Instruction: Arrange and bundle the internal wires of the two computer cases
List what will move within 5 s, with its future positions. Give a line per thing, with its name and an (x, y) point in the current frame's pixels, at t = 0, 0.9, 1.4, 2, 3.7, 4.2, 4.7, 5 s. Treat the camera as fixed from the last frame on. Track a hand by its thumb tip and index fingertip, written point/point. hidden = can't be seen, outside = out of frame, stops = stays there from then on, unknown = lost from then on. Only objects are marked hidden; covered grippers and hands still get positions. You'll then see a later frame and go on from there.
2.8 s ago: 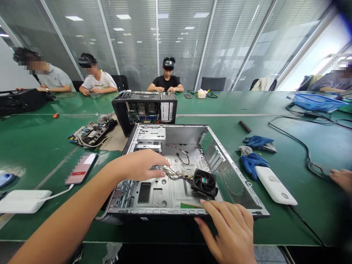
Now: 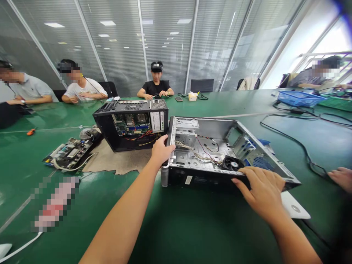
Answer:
silver-lined open computer case: (217, 158) (212, 145) (205, 132) (200, 126) stops
black computer case with motherboard: (133, 125) (133, 125) (133, 125) (133, 125) (134, 125) (133, 126) (124, 140) (125, 153)
left hand: (173, 147)/(168, 135) (164, 171)/(164, 175) (146, 190)/(144, 195) (149, 189)/(148, 193) (107, 136)/(104, 138) (103, 137)/(101, 139) unknown
right hand: (235, 178)/(238, 172) (210, 146)/(236, 153) (206, 134)/(226, 136) (198, 125)/(215, 123) (156, 134)/(166, 120) (161, 140)/(163, 132) (160, 152)/(159, 143) (166, 165)/(166, 155)

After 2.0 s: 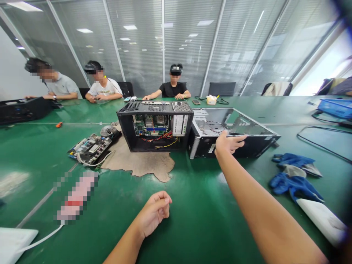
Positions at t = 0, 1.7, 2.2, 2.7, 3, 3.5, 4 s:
black computer case with motherboard: (156, 127) (155, 126) (153, 127) (145, 141) (147, 155) (162, 186) (197, 183)
left hand: (170, 198)/(168, 202) (126, 134)/(122, 136) (122, 136)/(120, 136) unknown
right hand: (224, 131)/(247, 131) (177, 138)/(189, 124) (180, 144)/(182, 136) (180, 157)/(180, 148) (188, 174)/(189, 162) (215, 216)/(217, 205) (237, 205)/(248, 195)

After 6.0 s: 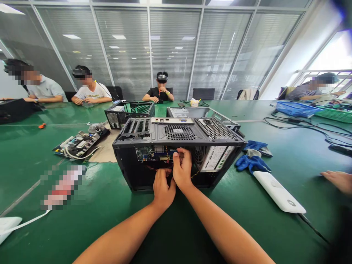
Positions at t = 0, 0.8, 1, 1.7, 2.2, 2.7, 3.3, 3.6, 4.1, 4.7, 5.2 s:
red, yellow and black wire bundle: (172, 164) (170, 162) (171, 163) (171, 162) (168, 161) (164, 158) (163, 158) (164, 159) (163, 159) (162, 161) (162, 162)
left hand: (171, 179)/(172, 175) (167, 160)/(164, 160) (171, 161)/(169, 164) (170, 158)/(169, 163) (164, 158)/(163, 161) (162, 158)/(161, 161) (162, 159)/(161, 166) (163, 161)/(161, 167) (165, 164)/(160, 166) stops
right hand: (176, 156)/(177, 152) (171, 159)/(170, 165) (171, 160)/(170, 164) (169, 160)/(168, 164) (172, 155)/(168, 158) (164, 147)/(160, 150) (162, 150)/(159, 151) (161, 150)/(159, 154) (161, 153)/(163, 157) (161, 156)/(165, 161) (161, 155)/(166, 160)

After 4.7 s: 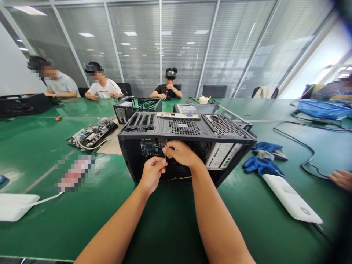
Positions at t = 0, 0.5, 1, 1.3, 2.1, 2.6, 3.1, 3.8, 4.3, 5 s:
left hand: (166, 160)/(163, 162) (165, 159)/(163, 162) (163, 158)/(166, 162) (163, 157)/(167, 162) (166, 155)/(170, 163) (167, 156)/(169, 162) (165, 159)/(165, 161) (160, 155)/(165, 161) (162, 157)/(165, 160) (166, 158)/(166, 160)

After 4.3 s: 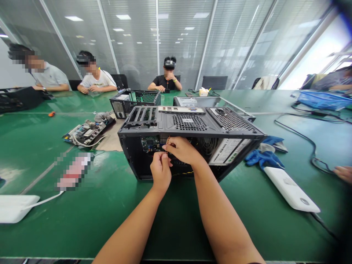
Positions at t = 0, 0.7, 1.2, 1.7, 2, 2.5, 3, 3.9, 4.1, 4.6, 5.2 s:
left hand: (165, 154)/(167, 157) (169, 154)/(168, 157) (168, 154)/(170, 158) (169, 154)/(170, 158) (169, 154)/(171, 159) stops

